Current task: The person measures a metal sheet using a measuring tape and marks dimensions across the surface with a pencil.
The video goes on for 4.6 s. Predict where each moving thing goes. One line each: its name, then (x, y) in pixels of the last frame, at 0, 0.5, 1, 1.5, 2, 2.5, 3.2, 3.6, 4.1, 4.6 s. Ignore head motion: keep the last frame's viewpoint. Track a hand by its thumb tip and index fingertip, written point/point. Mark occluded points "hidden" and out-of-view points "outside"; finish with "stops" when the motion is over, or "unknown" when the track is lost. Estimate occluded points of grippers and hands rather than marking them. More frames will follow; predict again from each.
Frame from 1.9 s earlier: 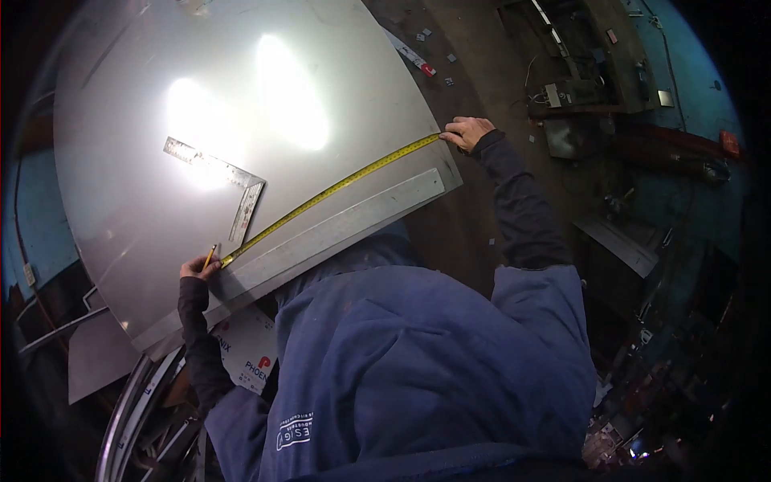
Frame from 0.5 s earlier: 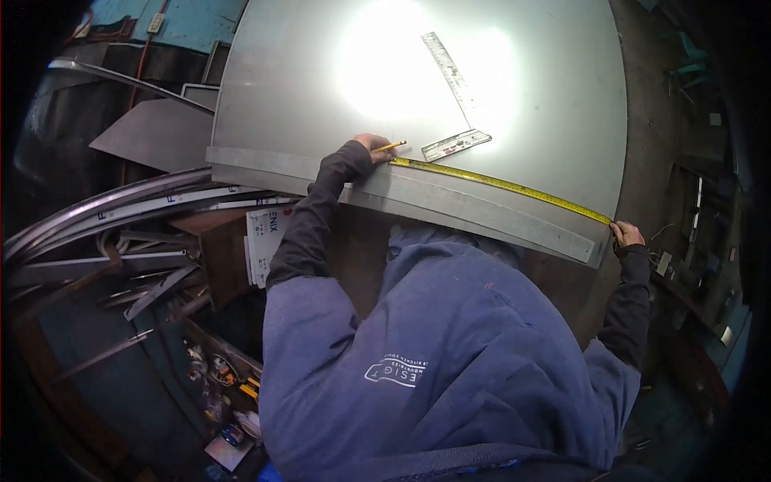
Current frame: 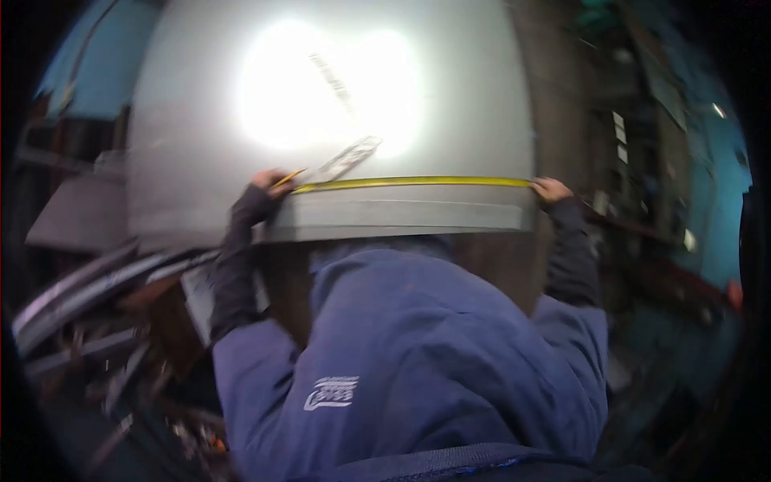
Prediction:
yellow measuring tape: (416, 181) (388, 178) (378, 183) (408, 185) (403, 184) (403, 183) (422, 183) (425, 183) (425, 182) (408, 181)
yellow pencil: (287, 178) (233, 174) (267, 181) (277, 185) (280, 185) (281, 184) (276, 187) (275, 187) (277, 185) (280, 183)
left hand: (294, 186)/(293, 183) (233, 179)/(233, 173) (269, 185)/(265, 179) (276, 192)/(272, 186) (279, 192)/(275, 186) (278, 191)/(275, 184) (275, 194)/(271, 187) (273, 193)/(270, 187) (277, 192)/(273, 187) (279, 191)/(274, 184)
right hand: (534, 185)/(534, 184) (535, 193)/(536, 189) (540, 194)/(546, 197) (562, 196)/(567, 199) (537, 191)/(541, 188) (534, 190)/(541, 194) (533, 192)/(529, 186) stops

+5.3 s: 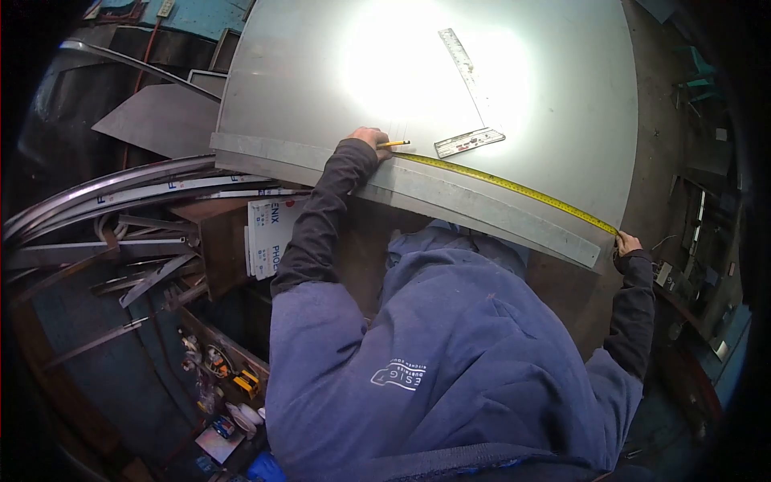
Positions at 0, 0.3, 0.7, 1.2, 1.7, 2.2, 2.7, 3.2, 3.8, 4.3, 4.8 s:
yellow measuring tape: (508, 184) (505, 183) (398, 162) (298, 131) (294, 127) (296, 128) (304, 128) (304, 129) (294, 128) (291, 127) (310, 127)
yellow pencil: (393, 143) (387, 141) (274, 133) (222, 121) stops
left hand: (389, 153)/(386, 145) (382, 151)/(380, 142) (271, 141)/(268, 135) (220, 129)/(220, 122) stops
right hand: (617, 236)/(616, 233) (617, 237)/(617, 233) (541, 209)/(545, 212) (419, 152)/(430, 157) (419, 149)/(434, 155) (416, 148)/(436, 157) (406, 146)/(425, 158) (403, 146)/(423, 158) (412, 148)/(433, 158) (410, 147)/(428, 160) (407, 149)/(427, 155)

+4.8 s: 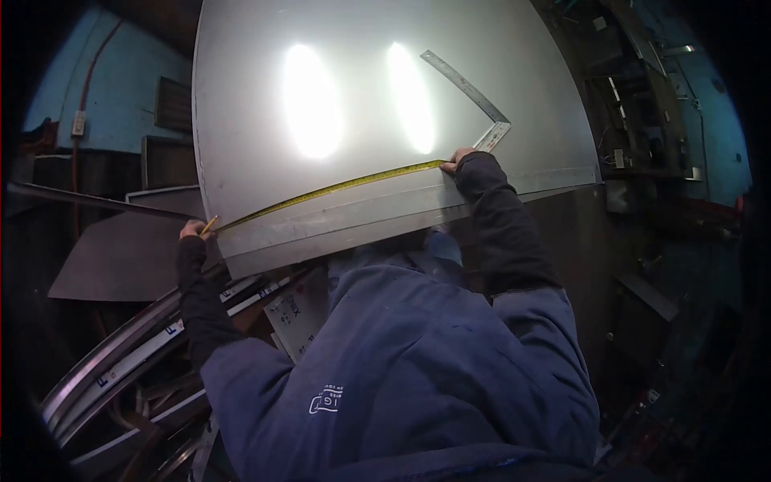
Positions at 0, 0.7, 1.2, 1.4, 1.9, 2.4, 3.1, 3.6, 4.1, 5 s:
yellow measuring tape: (330, 188) (531, 195) (574, 153) (591, 135) (587, 107) (594, 135) (586, 124) (572, 116) (575, 103) (564, 101)
yellow pencil: (210, 224) (404, 113) (522, 107) (554, 131) (555, 126) (579, 178) (585, 152) stops
left hand: (212, 235)/(206, 229) (404, 121)/(397, 113) (521, 110)/(522, 103) (552, 131)/(552, 123) (557, 132)/(553, 128) (582, 180)/(577, 177) (584, 156)/(584, 151) stops
right hand: (442, 166)/(456, 165) (586, 243)/(583, 247) (616, 228)/(613, 238) (628, 211)/(624, 222) (625, 184)/(621, 191) (632, 178)/(629, 185) (626, 179)/(621, 185) (618, 165)/(614, 171) (618, 157)/(615, 163) (615, 152)/(615, 160)

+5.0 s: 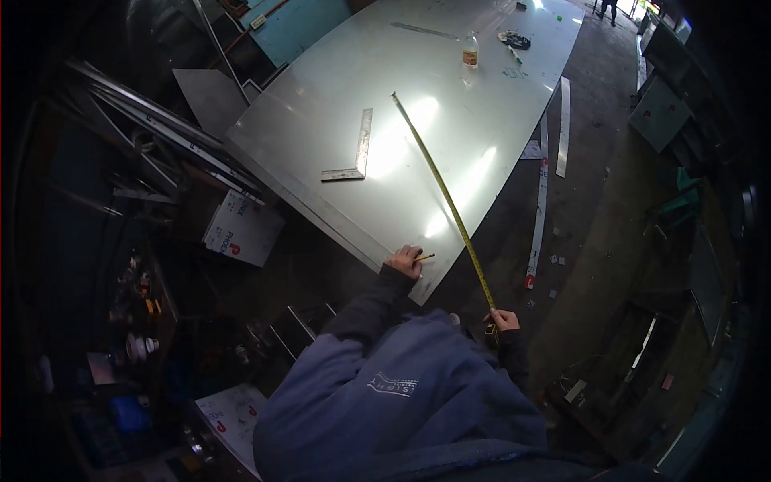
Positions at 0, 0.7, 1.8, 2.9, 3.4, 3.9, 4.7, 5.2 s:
yellow measuring tape: (449, 202) (409, 211) (380, 214) (367, 209) (370, 210) (370, 211) (377, 216) (378, 217)
yellow pencil: (423, 258) (423, 258) (330, 167) (312, 162) stops
left hand: (417, 260)/(419, 251) (418, 261)/(419, 251) (332, 167)/(332, 155) (305, 168)/(306, 164) stops
right hand: (491, 310)/(487, 322) (476, 301)/(475, 314) (445, 294)/(447, 309) (452, 274)/(462, 284) stops

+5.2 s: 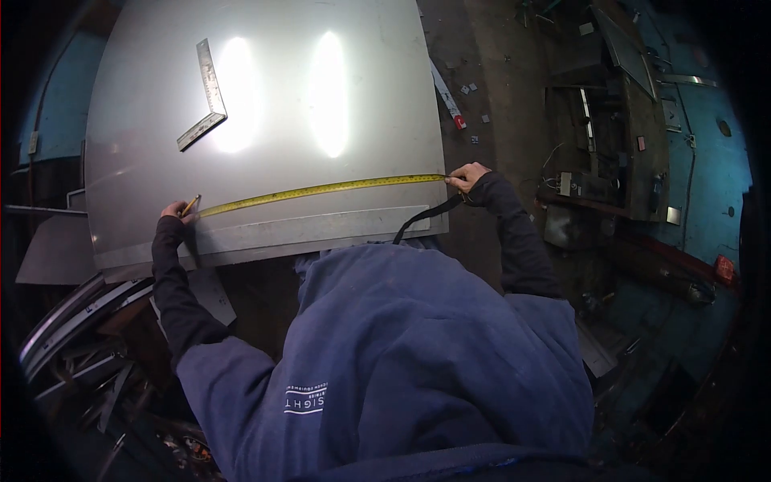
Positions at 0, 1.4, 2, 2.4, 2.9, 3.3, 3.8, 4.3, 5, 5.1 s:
yellow measuring tape: (322, 189) (309, 192) (308, 192) (309, 191) (309, 192) (308, 192) (324, 184) (330, 184) (342, 181) (341, 181)
yellow pencil: (190, 206) (192, 203) (193, 202) (193, 201) (193, 201) (189, 204) (198, 192) (193, 194) stops
right hand: (449, 181)/(453, 179) (444, 179)/(453, 181) (444, 180)/(453, 182) (445, 179)/(453, 181) (445, 180)/(453, 182) (448, 178)/(455, 180) (485, 177)/(492, 181) (484, 179)/(487, 177) stops

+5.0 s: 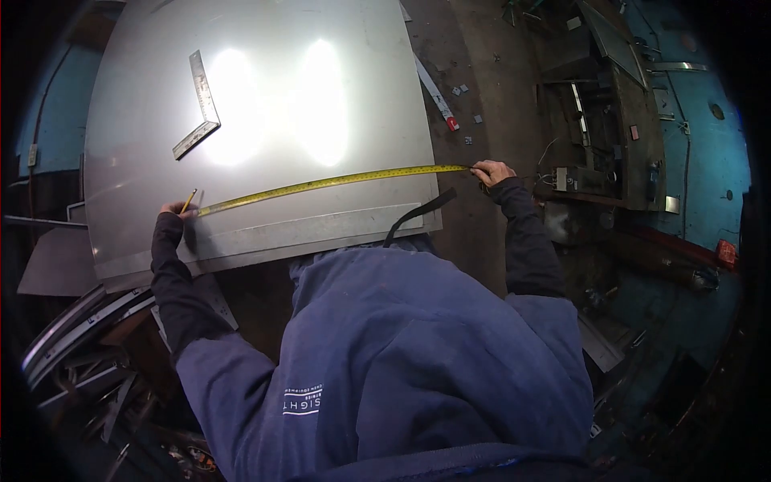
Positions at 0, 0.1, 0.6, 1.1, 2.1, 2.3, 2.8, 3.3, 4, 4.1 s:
yellow measuring tape: (334, 182) (333, 182) (333, 186) (394, 118) (327, 47) (311, 106) (313, 176) (299, 200) (322, 198) (318, 199)
yellow pencil: (188, 201) (188, 202) (190, 198) (297, 183) (310, 179) (340, 197) (385, 296) (242, 290) (199, 208) (199, 206)
left hand: (194, 212)/(193, 207) (194, 212)/(193, 207) (193, 206)/(190, 201) (307, 184)/(289, 179) (323, 173)/(300, 177) (342, 183)/(338, 192) (386, 283)/(384, 287) (249, 285)/(241, 279) (206, 212)/(197, 202) (206, 212)/(197, 202)
right hand: (474, 170)/(476, 167) (474, 170)/(476, 167) (470, 183)/(472, 181) (509, 159)/(510, 166) (454, 61)/(461, 70) (440, 91)/(448, 100) (429, 150)/(440, 158) (430, 177)/(438, 178) stops

